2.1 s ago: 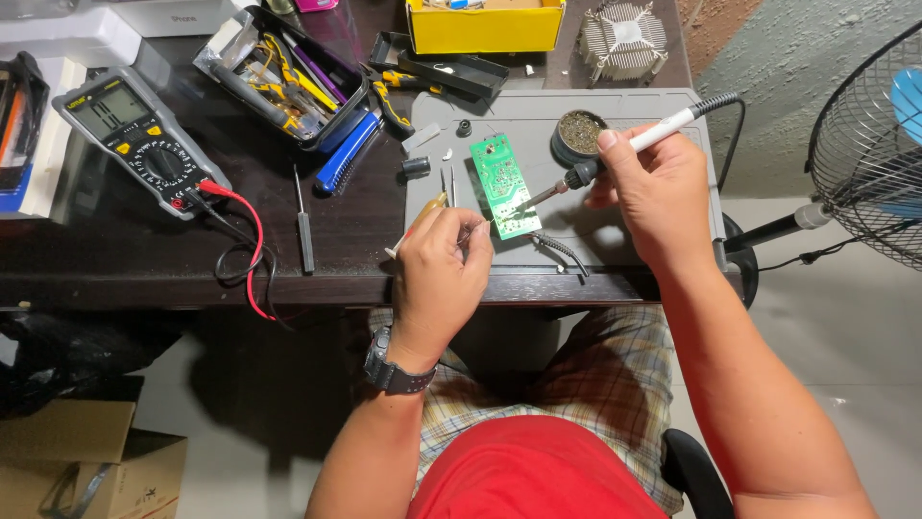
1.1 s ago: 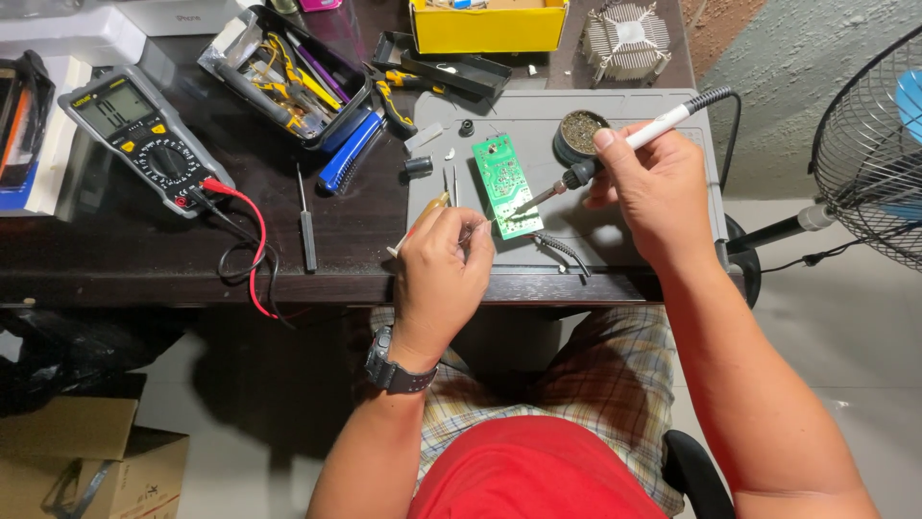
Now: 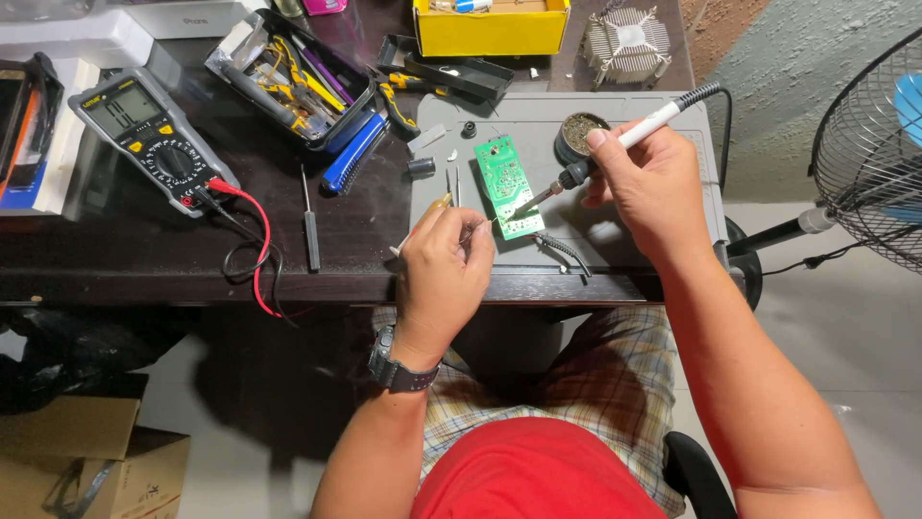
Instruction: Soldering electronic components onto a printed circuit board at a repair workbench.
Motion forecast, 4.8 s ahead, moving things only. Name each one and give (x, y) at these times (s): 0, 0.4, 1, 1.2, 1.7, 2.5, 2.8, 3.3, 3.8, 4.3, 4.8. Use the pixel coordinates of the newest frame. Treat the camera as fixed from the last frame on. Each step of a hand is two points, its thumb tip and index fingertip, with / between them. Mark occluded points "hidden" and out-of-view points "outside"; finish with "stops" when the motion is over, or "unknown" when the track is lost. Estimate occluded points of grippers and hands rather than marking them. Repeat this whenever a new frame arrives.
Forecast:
white-handled soldering iron: (611, 148) (633, 147) (565, 184) (546, 173) (610, 168) (698, 218) (710, 214) (715, 219) (712, 230) (724, 220) (715, 224)
green printed circuit board: (509, 186) (509, 186) (509, 186) (506, 191) (537, 210) (540, 210) (543, 212) (551, 209) (549, 206) (556, 204) (557, 200)
left hand: (482, 224)/(480, 231) (482, 223)/(482, 230) (431, 221)/(430, 193) (433, 223)/(430, 195) (499, 250)/(516, 217) (524, 225)/(532, 215) (524, 219)/(533, 212) (529, 225)/(538, 228) (521, 217)/(520, 217) stops
right hand: (592, 131)/(596, 152) (630, 121)/(626, 139) (516, 249)/(543, 204) (499, 246)/(521, 193) (571, 243)/(582, 188) (686, 220)/(687, 192) (697, 206)/(695, 187) (701, 216)/(695, 201) (695, 216)/(690, 226) (718, 202)/(706, 209) (695, 204)/(688, 208)

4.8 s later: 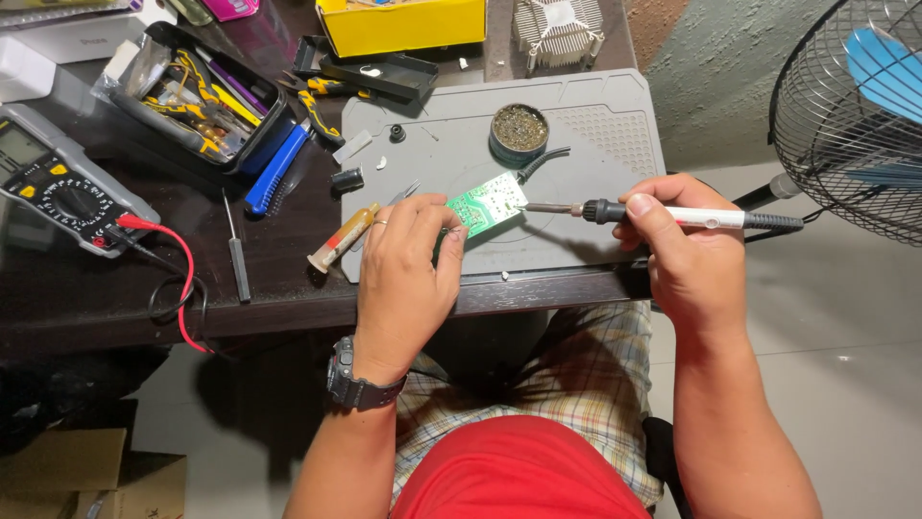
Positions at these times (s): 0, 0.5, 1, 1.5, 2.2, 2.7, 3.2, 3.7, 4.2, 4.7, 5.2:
white-handled soldering iron: (655, 215) (651, 214) (651, 212) (651, 214) (651, 215) (699, 208) (687, 197) (621, 117) (680, 148) (659, 204) (650, 207)
thin solder wire: hidden hidden hidden hidden hidden (368, 152) (416, 178) (460, 179) (476, 180) hidden hidden
left hand: (457, 229)/(454, 231) (480, 201)/(479, 202) (485, 200)/(493, 196) (486, 207)/(489, 205) (489, 210)/(491, 208) (346, 166)/(354, 167) (395, 184)/(404, 184) (455, 182)/(452, 174) (464, 186)/(469, 184) (490, 196)/(482, 202) (493, 203)/(485, 210)
right hand: (633, 196)/(629, 199) (627, 198)/(623, 198) (627, 196)/(622, 198) (627, 198)/(622, 199) (627, 198)/(622, 199) (707, 187)/(693, 192) (682, 176)/(673, 179) (585, 123)/(594, 115) (651, 134)/(654, 138) (624, 193)/(633, 194) (617, 195)/(626, 196)

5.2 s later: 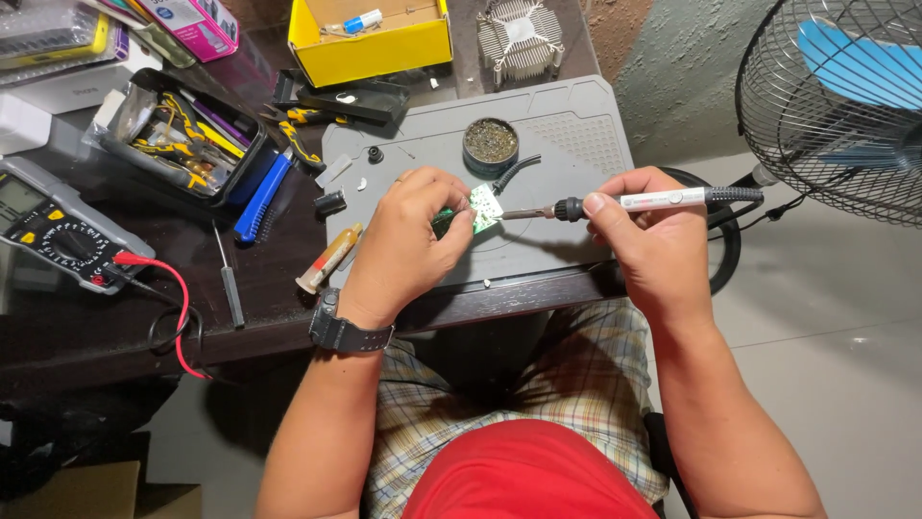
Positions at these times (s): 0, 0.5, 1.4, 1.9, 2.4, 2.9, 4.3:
white-handled soldering iron: (619, 205) (619, 206) (620, 207) (620, 206) (632, 199) (613, 147) (617, 177)
left hand: (469, 213)/(461, 220) (469, 214)/(462, 222) (460, 191)/(457, 202) (452, 191)/(450, 201) (442, 182)/(450, 185) (446, 188)/(451, 186) (459, 210)/(455, 215)
right hand: (586, 196)/(596, 196) (587, 198)/(597, 197) (587, 196)/(597, 195) (588, 196)/(597, 195) (602, 189)/(611, 192) (578, 144)/(594, 136) (594, 168)/(600, 177)

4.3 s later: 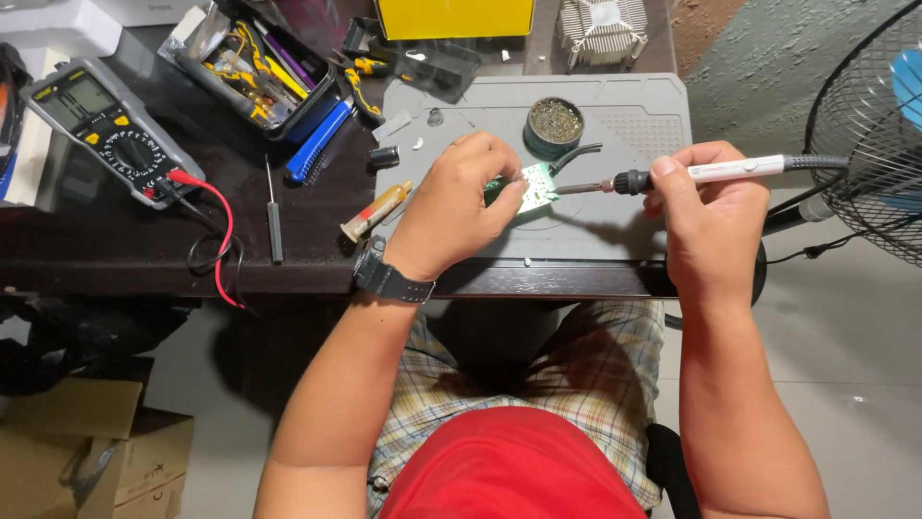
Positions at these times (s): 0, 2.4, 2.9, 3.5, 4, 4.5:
white-handled soldering iron: (684, 176) hidden hidden (523, 238) (587, 248) (647, 162)
left hand: (517, 183)/(511, 187) (381, 210)/(392, 172) (369, 397)/(347, 388) outside outside (494, 404)/(488, 382)

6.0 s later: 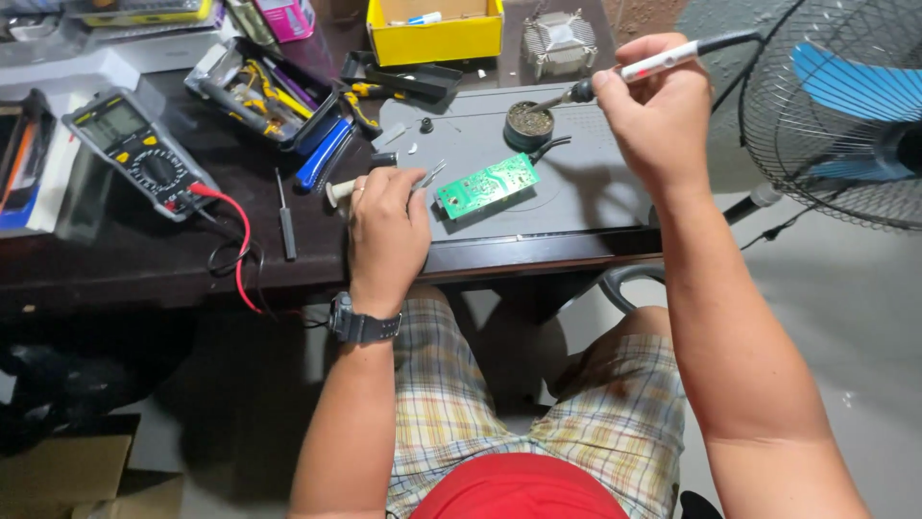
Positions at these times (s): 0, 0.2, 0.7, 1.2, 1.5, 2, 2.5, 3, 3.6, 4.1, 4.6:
white-handled soldering iron: (617, 78) (601, 82) (605, 72) (659, 104) (663, 132) (645, 157) (647, 162) (648, 162) (644, 166) (639, 164) (636, 164)
left hand: (415, 194)/(425, 173) (418, 199)/(424, 177) (419, 203)/(423, 178) (419, 204)/(421, 181) (416, 206)/(420, 185) (412, 194)/(422, 176) (468, 218)/(453, 183) (470, 225)/(454, 185) stops
right hand: (601, 75)/(619, 59) (586, 80)/(602, 70) (586, 71)/(601, 57) (651, 85)/(652, 99) (662, 107)/(657, 129) (633, 137)/(638, 148) (632, 150)/(642, 160) (633, 152)/(640, 159) (626, 155)/(632, 157) stops

